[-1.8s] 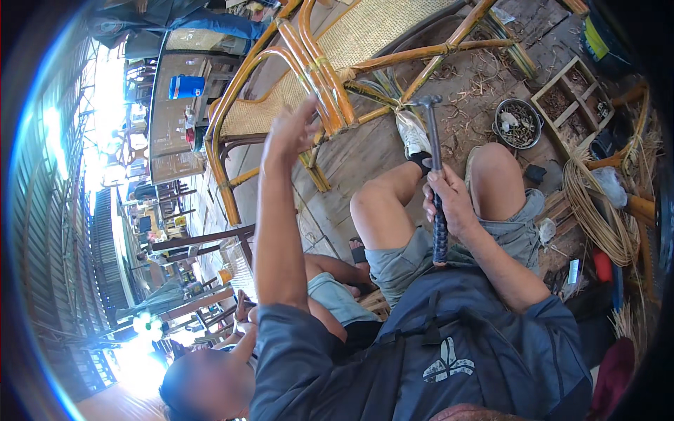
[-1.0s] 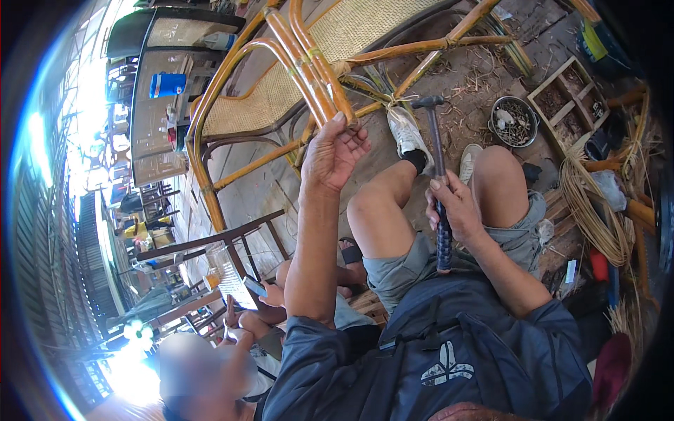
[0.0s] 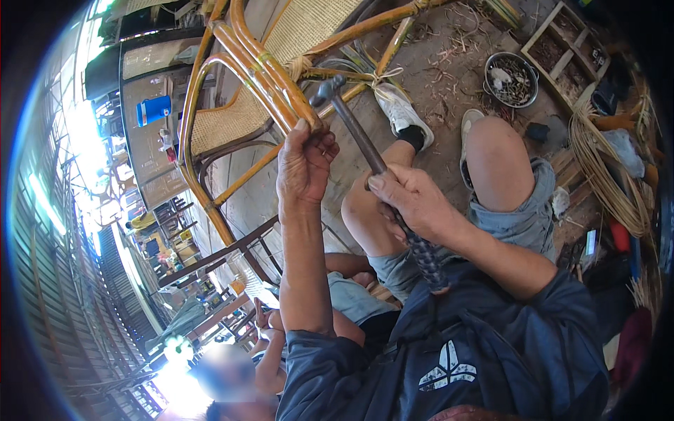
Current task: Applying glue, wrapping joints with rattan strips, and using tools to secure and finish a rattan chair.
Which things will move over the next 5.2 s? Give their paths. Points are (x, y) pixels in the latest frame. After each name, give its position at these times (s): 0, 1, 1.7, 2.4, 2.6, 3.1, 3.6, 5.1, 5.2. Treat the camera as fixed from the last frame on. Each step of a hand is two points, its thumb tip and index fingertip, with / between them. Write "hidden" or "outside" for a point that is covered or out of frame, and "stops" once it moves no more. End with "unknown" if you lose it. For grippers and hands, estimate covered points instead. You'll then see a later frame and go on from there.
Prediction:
hammer with black wrapped handle: (379, 171) (401, 158) (402, 144) (410, 132) (393, 130) (371, 130) (361, 142) (356, 146) (368, 131)
left hand: (300, 124)/(313, 121) (302, 123)/(314, 119) (304, 125)/(321, 119) (260, 76)/(287, 76) (287, 62)/(289, 77) (288, 64)/(287, 87) stops
right hand: (387, 169)/(388, 186) (390, 173)/(384, 186) (399, 144)/(400, 161) (405, 127)/(399, 143) (389, 126)/(384, 143) (367, 126)/(369, 148) (357, 129)/(357, 154) (355, 131)/(358, 157) (359, 123)/(361, 151)

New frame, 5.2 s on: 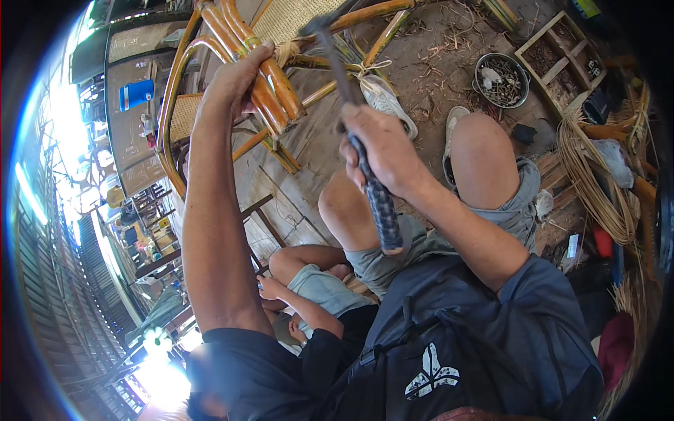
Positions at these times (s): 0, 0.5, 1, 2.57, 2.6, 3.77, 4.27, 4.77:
hammer with black wrapped handle: (353, 121) (358, 108) (323, 89) (319, 90) (318, 89) hidden (536, 287) hidden
small dark blue cloth: (523, 134) (523, 134) (523, 134) (523, 134) (523, 134) (523, 134) (523, 134) (500, 105)
left hand: (273, 46)/(269, 70) (270, 48)/(269, 71) (270, 48)/(268, 69) (269, 46)/(267, 71) (267, 47)/(266, 71) (291, 118)/(314, 113) (302, 133)/(312, 130) (339, 210)/(320, 201)
right hand: (344, 113)/(344, 142) (349, 93)/(352, 122) (315, 61)/(322, 89) (328, 54)/(329, 84) (314, 62)/(319, 92) (541, 260)/(546, 253) (524, 156)/(525, 151) (525, 139)/(524, 131)

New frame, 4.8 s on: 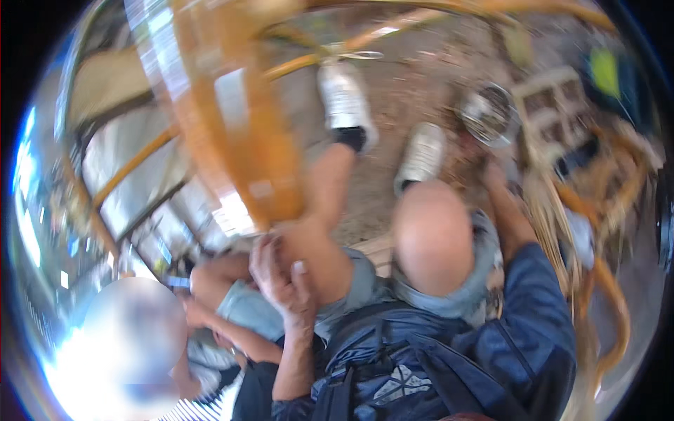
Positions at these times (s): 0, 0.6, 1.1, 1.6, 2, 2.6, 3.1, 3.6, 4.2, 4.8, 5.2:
small dark blue cloth: (491, 146) (481, 95) hidden outside (277, 152) outside (359, 211) outside (300, 31) (409, 37) (221, 68)
left hand: (299, 258)/(271, 241) (318, 244)/(295, 229) (320, 234)/(303, 220) (318, 238)/(302, 222) (317, 236)/(301, 223) (315, 236)/(301, 222) (309, 235)/(296, 224) (306, 237)/(295, 226) (301, 235)/(290, 224) (302, 220)/(292, 209) (298, 220)/(290, 211)
right hand: (488, 166)/(489, 158) (477, 106)/(480, 75) unknown

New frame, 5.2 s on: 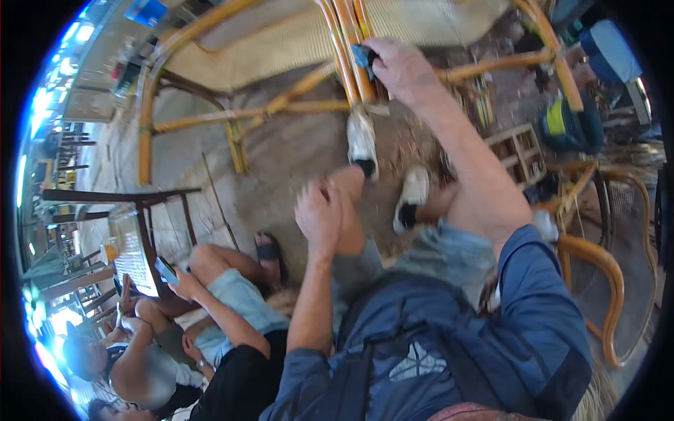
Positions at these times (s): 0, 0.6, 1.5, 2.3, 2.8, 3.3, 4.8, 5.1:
small dark blue cloth: (364, 57) (481, 171) hidden hidden hidden hidden hidden hidden
rattan bench with woven cane seat: (345, 47) (345, 47) (345, 47) (345, 47) (380, 33) (329, 44) (341, 42) (355, 45)
left hand: (330, 185)/(322, 183) (316, 192)/(310, 188) (324, 117)/(335, 123) (344, 84)/(352, 88) (339, 89)/(346, 95) (312, 94)/(325, 100) (152, 171)/(140, 168) (153, 169)/(140, 168)
right hand: (373, 61)/(371, 50) (483, 175)/(492, 165) (436, 197)/(438, 196) (485, 162)/(483, 158) (563, 97)/(574, 91) (556, 95)/(563, 86) (574, 110)/(579, 99) (573, 112)/(579, 105)

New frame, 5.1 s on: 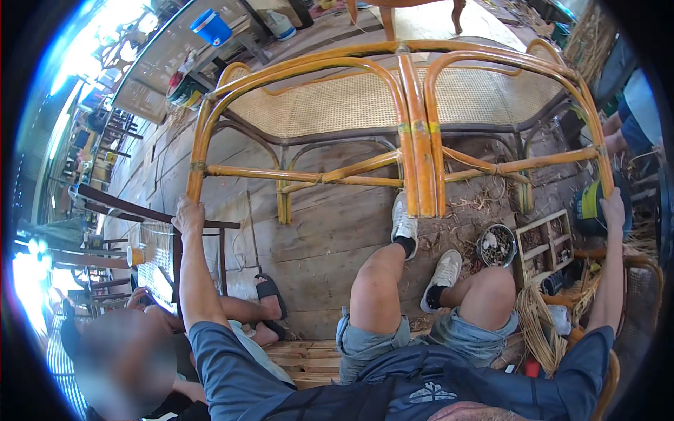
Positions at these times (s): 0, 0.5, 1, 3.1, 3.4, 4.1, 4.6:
rattan bench with woven cane seat: (416, 132) (412, 123) (411, 128) (449, 139) stops
left hand: (200, 204)/(187, 198) (198, 198)/(190, 199) (371, 215)/(372, 207) (439, 174)/(405, 116) (430, 162)/(403, 111) (465, 266)/(470, 242) (424, 281)/(413, 281)
right hand: (606, 201)/(613, 193) (561, 140)/(564, 123) (597, 186)/(601, 170) unknown

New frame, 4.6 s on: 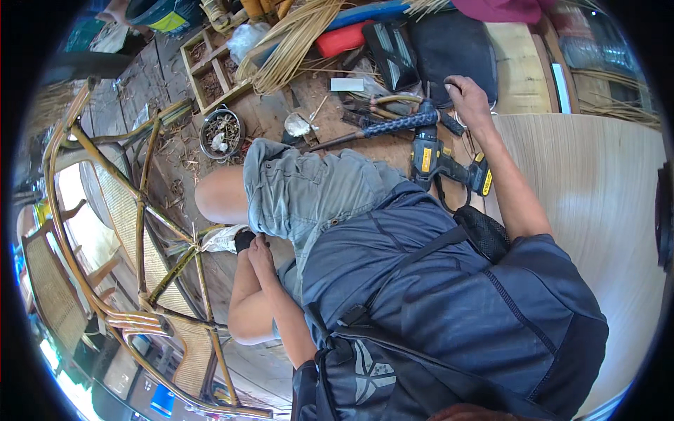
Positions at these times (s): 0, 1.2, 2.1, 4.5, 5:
left hand: (257, 233)/(266, 236) (265, 228)/(270, 229) (278, 195)/(282, 200) (253, 221)/(252, 214) (265, 229)/(262, 224)
right hand: (449, 86)/(447, 81) (471, 141)/(474, 140) (470, 137)/(477, 138) unknown

